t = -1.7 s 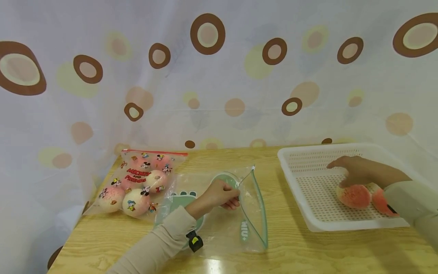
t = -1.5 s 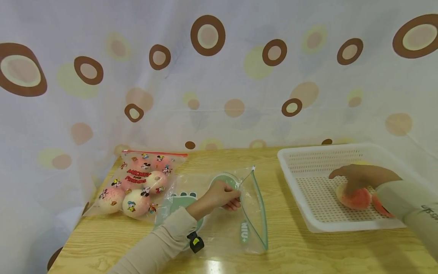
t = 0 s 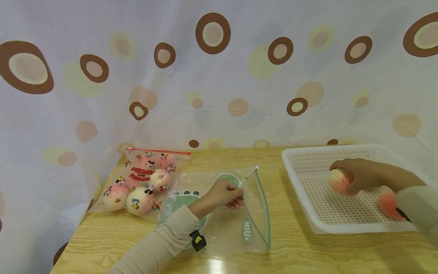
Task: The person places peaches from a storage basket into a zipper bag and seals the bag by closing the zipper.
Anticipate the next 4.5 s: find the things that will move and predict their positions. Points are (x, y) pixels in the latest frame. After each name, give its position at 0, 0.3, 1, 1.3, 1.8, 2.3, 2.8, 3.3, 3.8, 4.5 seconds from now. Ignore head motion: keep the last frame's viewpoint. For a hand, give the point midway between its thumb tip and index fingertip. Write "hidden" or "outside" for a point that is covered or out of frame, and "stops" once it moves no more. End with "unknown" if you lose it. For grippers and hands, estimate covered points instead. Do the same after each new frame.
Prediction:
pink and cream peach: (344, 180) (340, 176) (302, 169) (284, 173) (267, 178) (260, 184) (256, 190) (248, 193) (241, 196) (242, 195)
left hand: (248, 194) (248, 194) (249, 194) (248, 193) (247, 192) stops
right hand: (336, 179) (332, 175) (301, 164) (286, 167) (270, 172) (265, 178) (261, 183) stops

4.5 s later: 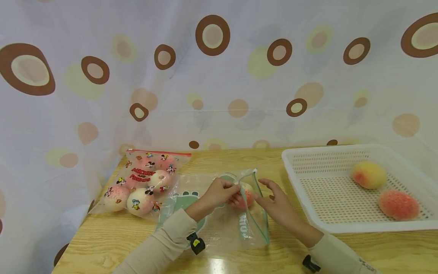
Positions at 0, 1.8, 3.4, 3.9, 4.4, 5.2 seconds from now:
reddish pink peach: (398, 205) hidden hidden (353, 172) (306, 165) (262, 209)

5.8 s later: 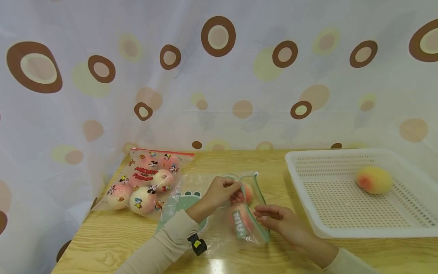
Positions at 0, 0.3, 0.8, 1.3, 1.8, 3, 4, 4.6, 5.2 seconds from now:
pink and cream peach: (242, 195) (242, 195) (242, 195) (242, 195) (231, 193) (240, 195) stops
reddish pink peach: (241, 218) (239, 220) (239, 220) (239, 220) (227, 219) (235, 220) stops
left hand: (247, 187) (248, 187) (248, 188) (248, 188) (235, 178) (248, 189) stops
right hand: (262, 210) (267, 205) (273, 198) (269, 203) (258, 199) (269, 206) (301, 155) (354, 150) unknown

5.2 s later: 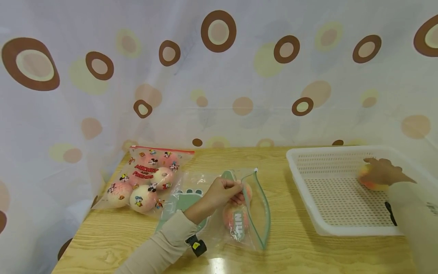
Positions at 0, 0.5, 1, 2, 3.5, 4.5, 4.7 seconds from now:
reddish pink peach: (237, 218) (237, 218) (237, 218) (237, 218) (237, 218) (237, 218) (226, 222)
yellow peach with red tip: hidden hidden (367, 166) (296, 158) (256, 204) (253, 202) (248, 199)
left hand: (249, 189) (248, 189) (248, 189) (248, 187) (249, 186) (247, 186) (241, 181)

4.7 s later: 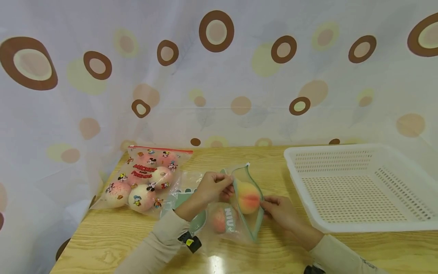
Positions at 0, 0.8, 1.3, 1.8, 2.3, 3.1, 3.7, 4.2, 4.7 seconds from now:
clear zipper bag with green dinosaur print: (211, 208) (197, 187) (216, 196) (225, 204) stops
reddish pink peach: (223, 220) (180, 218) hidden hidden hidden hidden hidden (216, 213) (216, 213)
yellow peach with red tip: (246, 198) (202, 191) (210, 206) hidden hidden hidden hidden hidden hidden
left hand: (239, 180) (190, 136) (241, 162) (272, 192) (272, 197) (270, 171) (267, 165) (266, 161) (266, 165)
right hand: (263, 199) (244, 167) (268, 184) (278, 203) (275, 216) (274, 230) (274, 231) (278, 200) (273, 170)

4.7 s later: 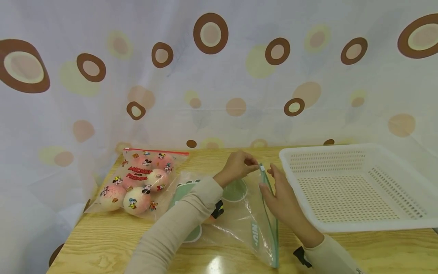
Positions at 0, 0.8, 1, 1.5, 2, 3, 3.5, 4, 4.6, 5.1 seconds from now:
clear zipper bag with green dinosaur print: (222, 209) (221, 209) (221, 209) (222, 208) (223, 204) (222, 198) (222, 196) (224, 194) (229, 193) (221, 190)
reddish pink peach: (211, 215) (211, 215) (211, 215) (211, 215) (212, 213) (212, 207) (214, 202) (215, 198) hidden hidden
left hand: (262, 166) (261, 166) (261, 166) (261, 159) (257, 151) (243, 141) (224, 155) (197, 173) (191, 184) unknown
right hand: (269, 171) (264, 169) (264, 171) (266, 182) (273, 203) (284, 226) (287, 208) (268, 206) (262, 196) (253, 184)

